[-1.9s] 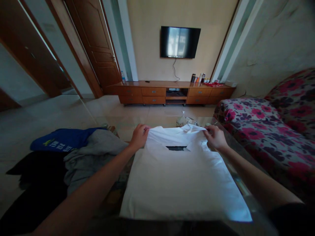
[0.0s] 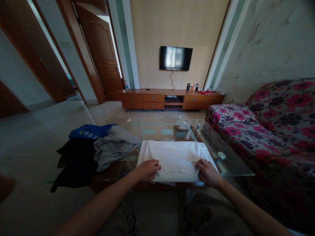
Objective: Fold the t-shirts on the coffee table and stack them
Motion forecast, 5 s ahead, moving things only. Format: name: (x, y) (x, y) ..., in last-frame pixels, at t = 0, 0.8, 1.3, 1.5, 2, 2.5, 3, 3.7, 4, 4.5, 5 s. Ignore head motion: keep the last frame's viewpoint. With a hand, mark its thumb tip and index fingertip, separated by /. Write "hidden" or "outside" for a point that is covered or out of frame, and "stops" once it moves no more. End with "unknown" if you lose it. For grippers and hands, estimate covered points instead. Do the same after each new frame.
left hand: (153, 172)/(158, 171) (146, 163)/(149, 164) (144, 165)/(148, 165) (156, 166)/(159, 162) (163, 174)/(163, 175) (163, 176)/(162, 175) (162, 172)/(167, 166) (165, 164)/(168, 156) (162, 156)/(161, 148) (167, 147)/(166, 141) (164, 148)/(159, 140)
right hand: (203, 173)/(197, 168) (210, 165)/(206, 164) (210, 164)/(207, 163) (205, 161)/(202, 160) (206, 174)/(200, 170) (203, 174)/(200, 172) (203, 152)/(203, 151) (196, 143)/(199, 142) (185, 149)/(186, 143) (169, 145)/(171, 138) (181, 146)/(185, 140)

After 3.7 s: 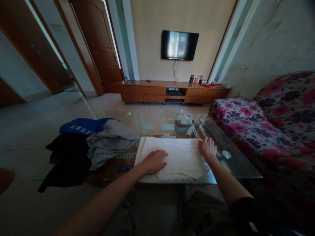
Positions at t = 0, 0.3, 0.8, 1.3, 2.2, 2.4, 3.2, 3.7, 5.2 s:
white t-shirt: (175, 159) (175, 159) (176, 159) (175, 159) (175, 159) (176, 159) (174, 152) stops
left hand: (165, 164)/(168, 155) (161, 154)/(161, 145) (167, 145)/(166, 138) (164, 146)/(158, 137) (161, 155)/(161, 146) (161, 157)/(160, 147) (162, 153)/(163, 145) (174, 165)/(176, 152) (150, 148)/(148, 142)
right hand: (200, 142)/(203, 140) (187, 148)/(188, 141) (169, 143)/(172, 135) (182, 144)/(187, 137) (192, 150)/(196, 143) (192, 151)/(196, 144) (184, 152)/(186, 143) (176, 158)/(178, 147) (199, 150)/(205, 144)

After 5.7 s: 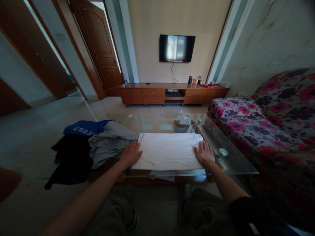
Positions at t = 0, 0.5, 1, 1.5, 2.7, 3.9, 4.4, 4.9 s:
white t-shirt: (171, 151) (172, 151) (171, 151) (171, 151) (185, 152) (176, 147) (178, 147) (181, 147)
left hand: (141, 151)/(141, 146) (130, 169)/(134, 168) (132, 163)/(134, 164) (141, 149)/(135, 150) (178, 156)/(178, 151) (160, 138)/(165, 137) (189, 160)/(188, 157) (196, 165)/(198, 165)

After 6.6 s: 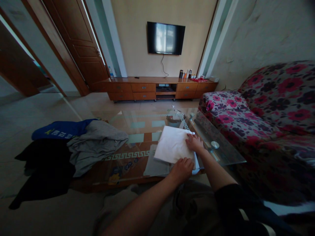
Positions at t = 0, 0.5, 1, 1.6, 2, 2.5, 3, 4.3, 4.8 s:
white t-shirt: (174, 146) (175, 146) (176, 146) (175, 146) (175, 149) (176, 153) (176, 151) (179, 150) (198, 148)
left hand: (192, 168)/(193, 168) (194, 169)/(193, 169) (197, 173)/(195, 171) (197, 174)/(195, 159) (175, 161)/(175, 151) (170, 164)/(168, 158) unknown
right hand: (187, 140)/(189, 135) (187, 140)/(189, 135) (188, 140)/(189, 135) (181, 140)/(184, 134) (181, 140)/(186, 138) (183, 143)/(183, 136) (154, 151)/(152, 143) (167, 151)/(171, 142) (185, 144)/(189, 137)

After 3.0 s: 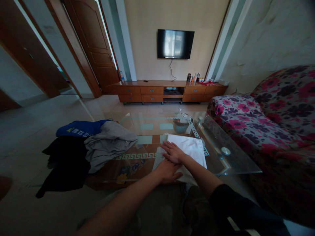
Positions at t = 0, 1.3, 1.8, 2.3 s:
white t-shirt: (185, 155) (187, 155) (207, 153) (220, 153)
right hand: (163, 154)/(161, 145) (175, 154)/(179, 146) (194, 148)/(198, 141) (199, 144)/(209, 144)

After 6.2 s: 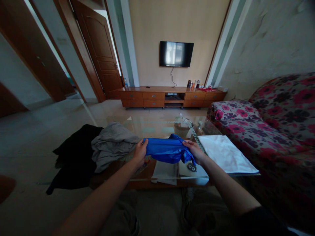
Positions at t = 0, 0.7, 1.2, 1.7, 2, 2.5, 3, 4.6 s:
blue printed t-shirt: (169, 149) (171, 150) (170, 151) (168, 154) (167, 156) (170, 156) (178, 157) (173, 150)
left hand: (148, 138)/(148, 139) (169, 159)/(168, 144) (167, 157)/(168, 152) (165, 156)/(165, 155) (162, 148)/(162, 149) (159, 145)/(159, 149) (167, 167)/(168, 160) (158, 153)/(161, 147)
right hand: (183, 143)/(183, 143) (176, 154)/(172, 143) (179, 145)/(179, 148) (173, 152)/(170, 149) (171, 153)/(173, 155) (180, 144)/(178, 147) (190, 136)/(187, 137) unknown

